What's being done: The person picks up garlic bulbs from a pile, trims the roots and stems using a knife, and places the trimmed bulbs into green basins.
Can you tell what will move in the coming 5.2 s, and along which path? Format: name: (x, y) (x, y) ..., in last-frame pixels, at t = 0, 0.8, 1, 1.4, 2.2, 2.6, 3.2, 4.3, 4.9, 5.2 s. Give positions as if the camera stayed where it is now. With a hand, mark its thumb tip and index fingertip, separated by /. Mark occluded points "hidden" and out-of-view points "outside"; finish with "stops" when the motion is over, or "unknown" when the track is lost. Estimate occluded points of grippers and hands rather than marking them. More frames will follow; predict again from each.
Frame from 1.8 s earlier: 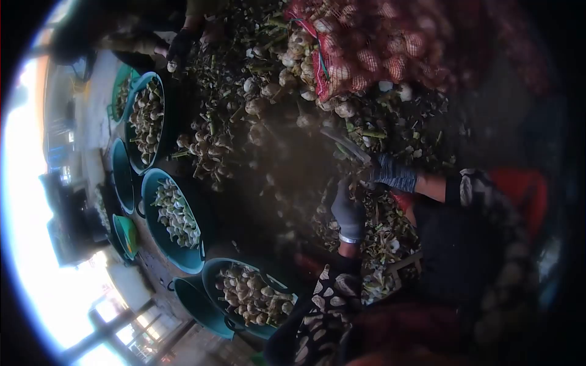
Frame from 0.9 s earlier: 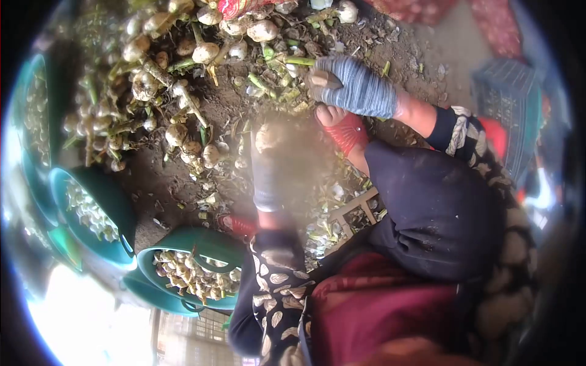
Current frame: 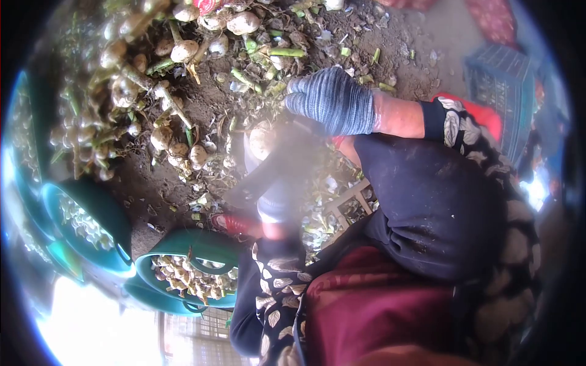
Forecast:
curved-blade knife: (270, 169) (275, 71) (299, 131) (292, 91) (306, 78) (305, 76) (262, 136) (270, 113) (313, 65) (309, 69)
garlic bulb with stem: (265, 139) (274, 130) (274, 125) (274, 132) hidden hidden hidden hidden hidden hidden
garlic bulb with stem: hidden hidden hidden hidden hidden (167, 113) (254, 132) hidden hidden hidden
large garlic bulb with stem: (161, 137) (161, 137) (161, 137) (161, 137) (161, 137) (161, 137) (161, 137) (161, 137) (177, 132) (191, 121)
left hand: (292, 134)/(270, 130) (296, 138)/(261, 118) (296, 131)/(284, 121) (272, 129)/(280, 125) (220, 188)/(211, 163) (175, 106)/(155, 119) (274, 143)/(262, 122) (313, 152)/(315, 140) (174, 143)/(186, 137) (170, 121)/(186, 112)
right hand: (307, 126)/(291, 103) (311, 130)/(298, 108) (304, 136)/(294, 111) (312, 97)/(318, 90) (324, 90)/(328, 85) (322, 92)/(325, 81) (306, 117)/(296, 94) (317, 102)/(311, 89) (326, 78)/(330, 66) (322, 79)/(325, 67)

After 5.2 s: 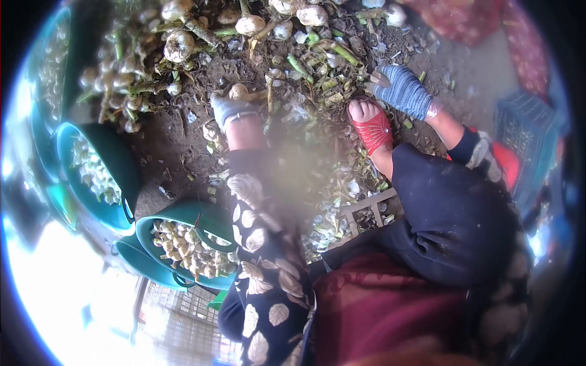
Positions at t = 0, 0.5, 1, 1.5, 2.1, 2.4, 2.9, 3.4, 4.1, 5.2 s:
curved-blade knife: (363, 74) (364, 78) (323, 136) (327, 148) (382, 62) (321, 128) (334, 121) (363, 59) (387, 74) (296, 136)
large garlic bulb with stem: (238, 93) (236, 93) (324, 114) (328, 126) (326, 141) (329, 125) (327, 127) (323, 131) hidden hidden
garlic bulb with stem: (211, 132) (211, 132) (211, 132) (211, 132) (211, 132) (211, 132) (211, 132) (211, 132) (211, 132) (277, 123)
small white garlic bulb with long stem: hidden (212, 90) (275, 86) stops
left hand: (218, 88)/(235, 84) (218, 78)/(236, 72) (338, 142)/(335, 124) (334, 155)/(333, 136) (342, 165)/(339, 124) (346, 143)/(334, 119) (346, 138)/(339, 118) (333, 133)/(323, 108) (207, 219)/(200, 198) (305, 145)/(293, 120)
right hand: (374, 86)/(378, 76) (371, 89)/(374, 81) (373, 112)/(364, 90) (371, 115)/(360, 99) (393, 68)/(397, 65) (372, 116)/(369, 101) (377, 116)/(371, 92) (386, 78)/(390, 71) (400, 87)/(401, 73) (347, 116)/(340, 93)

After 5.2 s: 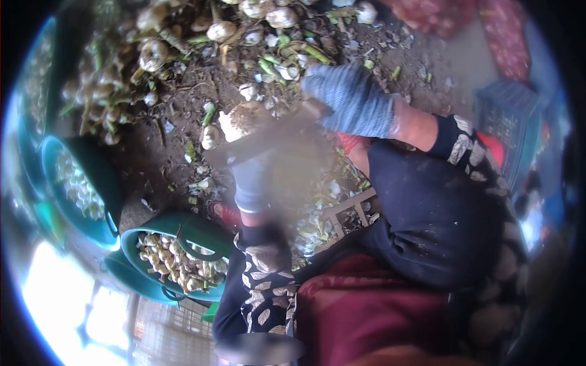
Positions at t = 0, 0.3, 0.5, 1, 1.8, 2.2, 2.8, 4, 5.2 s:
curved-blade knife: (266, 135) (268, 154) (269, 157) (353, 62) (300, 91) (328, 80) (326, 82) (283, 150) (342, 62)
garlic bulb with stem: (244, 123) (272, 123) (272, 126) (245, 134) (297, 132) (249, 147) hidden hidden hidden
garlic bulb with stem: (211, 137) (211, 137) (211, 137) (211, 137) (211, 137) (211, 137) (211, 137) (277, 126) hidden
left hand: (274, 144)/(263, 121) (297, 145)/(275, 120) (292, 136)/(270, 115) (285, 137)/(246, 111) (301, 132)/(292, 109) (269, 141)/(244, 122) (192, 227)/(183, 214) (310, 143)/(280, 123) (233, 216)/(229, 206)
right hand: (317, 112)/(307, 89) (320, 116)/(309, 100) (325, 117)/(310, 91) (353, 73)/(356, 73) (330, 103)/(335, 90) (338, 96)/(345, 90) (337, 95)/(340, 85) (331, 120)/(320, 99) (368, 75)/(370, 66)

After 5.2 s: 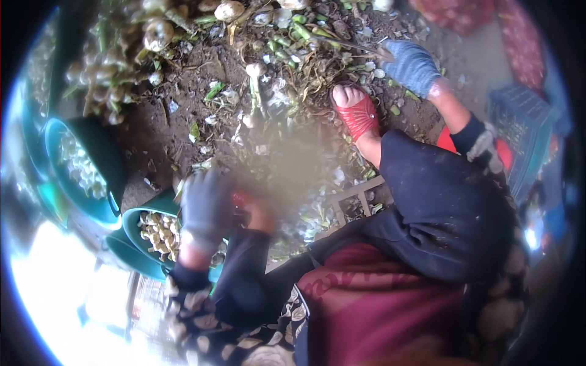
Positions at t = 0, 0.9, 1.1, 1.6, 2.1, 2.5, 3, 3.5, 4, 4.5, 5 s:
curved-blade knife: (354, 48) (301, 75) (289, 113) (331, 30) (310, 60) (342, 50) (333, 65) (330, 66) (443, 91) (516, 130) (355, 62)
small white garlic bulb with long stem: (254, 70) (263, 90) (290, 94) (303, 102) (306, 97) (186, 123) hidden hidden hidden hidden hidden
small garlic bulb: (249, 121) (249, 121) (249, 121) (249, 121) (249, 121) (249, 121) (247, 106) (303, 86) hidden hidden hidden
left hand: (234, 199)/(230, 189) (274, 91)/(283, 94) (310, 106)/(309, 113) (316, 111)/(311, 97) (309, 88)/(309, 84) (204, 111)/(202, 114) (255, 103)/(258, 104) (310, 107)/(312, 99) (246, 164)/(245, 153) (187, 249)/(183, 241) (223, 210)/(210, 207)
right hand: (381, 63)/(384, 54) (346, 84)/(346, 65) (340, 101)/(331, 73) (350, 78)/(348, 70) (329, 88)/(334, 72) (356, 72)/(360, 71) (346, 85)/(350, 72) (331, 96)/(333, 83) (525, 139)/(530, 132) (506, 152)/(502, 147) (356, 117)/(366, 113)

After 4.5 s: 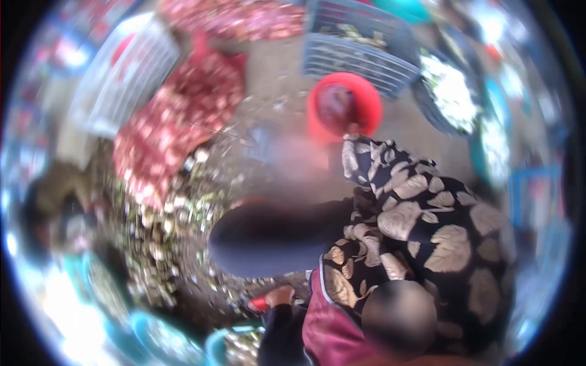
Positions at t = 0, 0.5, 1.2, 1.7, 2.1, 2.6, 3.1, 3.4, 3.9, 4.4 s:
curved-blade knife: (229, 135) (184, 219) (211, 220) hidden hidden hidden (210, 216) (210, 218) (208, 215) (172, 213)
garlic bulb with stem: hidden hidden hidden hidden hidden hidden hidden hidden (181, 283) (193, 236)
left hand: (225, 337)/(224, 336) (215, 302)/(213, 305) (181, 271)/(179, 281) (152, 297)/(154, 294) (161, 285)/(162, 285) (171, 260)/(167, 261) (183, 267)/(174, 270) (189, 256)/(186, 256) (180, 277)/(179, 279) (196, 243)/(200, 239)
right hand: (247, 144)/(252, 141) (204, 230)/(204, 226) (226, 227)/(225, 226) unknown

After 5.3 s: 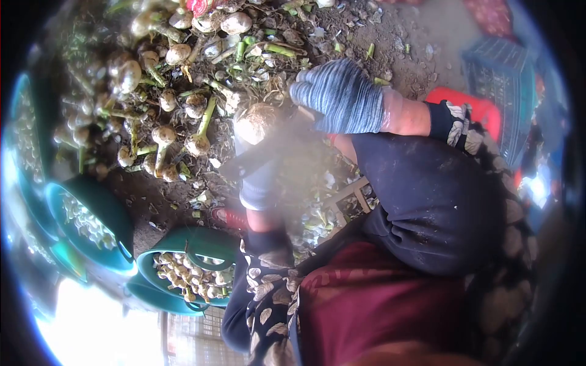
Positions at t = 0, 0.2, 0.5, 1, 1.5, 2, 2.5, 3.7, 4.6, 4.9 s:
curved-blade knife: (267, 149) (267, 152) (273, 153) (308, 42) (286, 88) (289, 69) (267, 129) (310, 38) (292, 41) (286, 117)
garlic bulb with stem: (237, 101) (237, 101) (237, 101) (237, 101) (237, 101) (235, 95) (265, 104) (255, 128) (267, 128) (278, 109)
left hand: (284, 141)/(263, 122) (276, 124)/(262, 118) (290, 130)/(272, 119) (297, 135)/(276, 109) (293, 159)/(296, 150) (234, 105)/(232, 85) (281, 131)/(278, 115) (270, 136)/(252, 107) (288, 138)/(267, 108) (294, 139)/(276, 108)
right hand: (316, 122)/(294, 90) (310, 113)/(295, 94) (314, 116)/(291, 88) (325, 55)/(330, 45) (323, 78)/(327, 71) (311, 79)/(322, 69) (309, 98)/(301, 81) (331, 52)/(341, 47) (318, 85)/(320, 74) (327, 102)/(315, 79)

